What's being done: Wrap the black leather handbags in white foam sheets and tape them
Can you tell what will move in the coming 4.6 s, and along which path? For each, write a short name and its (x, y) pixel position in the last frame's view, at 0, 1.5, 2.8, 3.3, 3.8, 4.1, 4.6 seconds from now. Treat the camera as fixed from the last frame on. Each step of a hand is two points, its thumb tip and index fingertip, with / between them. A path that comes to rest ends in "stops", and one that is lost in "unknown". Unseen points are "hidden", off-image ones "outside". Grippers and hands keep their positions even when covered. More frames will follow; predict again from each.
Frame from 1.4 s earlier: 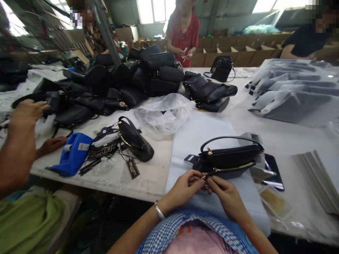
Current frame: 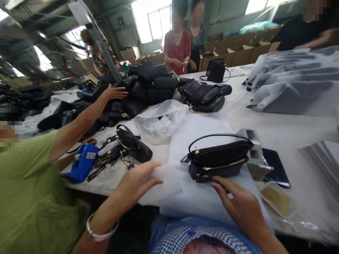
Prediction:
small white foam piece: (166, 181) (208, 180) (201, 186) (202, 180) (201, 195) (200, 192) (200, 190)
left hand: (162, 177)/(163, 166) (200, 184)/(197, 175) (195, 188)/(200, 174) (194, 191)/(198, 174) (204, 190)/(204, 182) (205, 189)/(201, 181) (206, 188)/(201, 181)
right hand: (214, 185)/(212, 178) (210, 181)/(204, 180) (202, 182)/(205, 191) (201, 184)/(204, 195) (206, 182)/(206, 195) (242, 177)/(237, 177) (266, 156)/(263, 157)

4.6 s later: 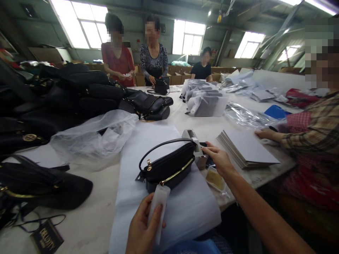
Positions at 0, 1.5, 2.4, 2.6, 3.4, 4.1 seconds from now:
small white foam piece: (159, 207) (157, 212) (160, 215) (163, 215) (161, 214) (159, 210)
left hand: (163, 202)/(159, 195) (161, 206)/(159, 197) (165, 209)/(161, 199) (167, 209)/(158, 192) (163, 228)/(163, 215) (163, 222)/(153, 210)
right hand: (202, 147)/(200, 149) (169, 197)/(168, 208) (165, 196)/(164, 206) (163, 203)/(160, 205) (163, 203)/(163, 203) (201, 148)/(200, 151)

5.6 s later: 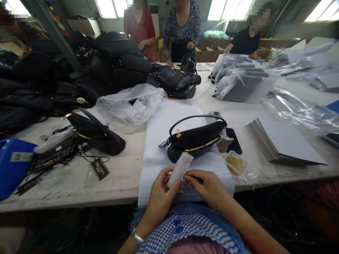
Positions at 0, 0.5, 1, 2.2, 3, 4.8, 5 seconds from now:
black leather handbag with gold zipper: (195, 142) (195, 142) (195, 142) (201, 142) (180, 133) stops
small white foam piece: (180, 171) (182, 172) (179, 168) (172, 157) hidden (146, 132) (146, 132)
large white foam sheet: (182, 151) (182, 151) (182, 151) (182, 151) (182, 151) (176, 120) (176, 120)
left hand: (181, 179)/(175, 170) (185, 179)/(177, 168) (178, 176)/(171, 163) (156, 152)/(167, 142) (159, 148)/(167, 132) (175, 139)/(180, 134) (172, 141)/(179, 134)
right hand: (185, 177)/(181, 181) (186, 175)/(180, 169) (197, 165)/(193, 166) (217, 140)/(209, 129) (202, 146)/(188, 141) (184, 105)/(183, 107) (184, 104)/(184, 104)

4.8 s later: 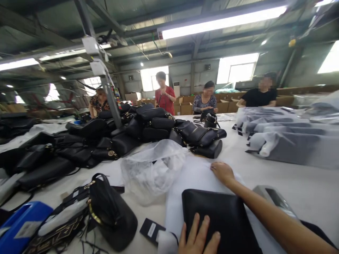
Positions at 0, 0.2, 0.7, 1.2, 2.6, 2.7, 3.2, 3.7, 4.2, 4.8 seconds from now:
large white foam sheet: (204, 189) (205, 189) (204, 190) (205, 189) (212, 190) (214, 191) (230, 210) (231, 244) outside outside
left hand: (211, 241)/(219, 233) (205, 243)/(218, 234) (202, 240)/(219, 234) (207, 247)/(218, 234) outside/(215, 228) (203, 232)/(208, 210) (199, 181)/(202, 188) (189, 247)/(197, 249) outside/(231, 251) outside
right hand: (212, 167)/(211, 168) (213, 165)/(211, 164) (213, 164)/(213, 165) (213, 165)/(214, 165) (223, 162)/(220, 163) (228, 167)/(224, 168) (260, 230)/(254, 229) outside outside outside

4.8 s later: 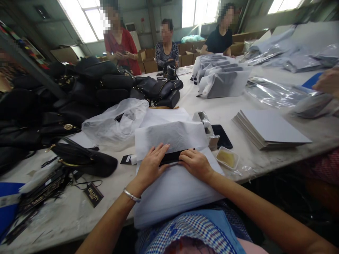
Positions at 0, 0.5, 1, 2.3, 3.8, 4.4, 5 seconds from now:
large white foam sheet: (171, 148) (171, 155) stops
right hand: (179, 161)/(180, 160) (191, 199)/(186, 186) (189, 188)/(189, 191) (185, 191)/(185, 194) (196, 201)/(192, 176) (200, 185)/(191, 179) (197, 175)/(193, 174)

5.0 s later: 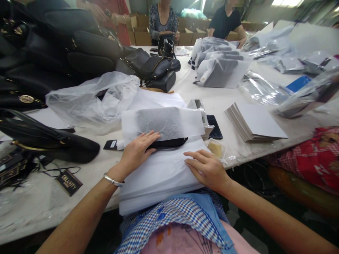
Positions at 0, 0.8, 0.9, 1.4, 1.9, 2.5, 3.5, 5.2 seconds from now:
large white foam sheet: (163, 143) (162, 139) (162, 138) (162, 132) (162, 127) (163, 128) (162, 127) hidden
left hand: (155, 147)/(161, 135) (153, 146)/(161, 135) (154, 147)/(162, 136) (155, 144)/(161, 134) (159, 142)/(159, 133) (149, 136)/(147, 135) (163, 140)/(168, 133) unknown
right hand: (189, 164)/(185, 163) (182, 153)/(177, 152) (181, 153)/(172, 149) (185, 138)/(172, 138) (172, 129)/(171, 131) (171, 130)/(172, 130) (170, 126)/(173, 126) unknown

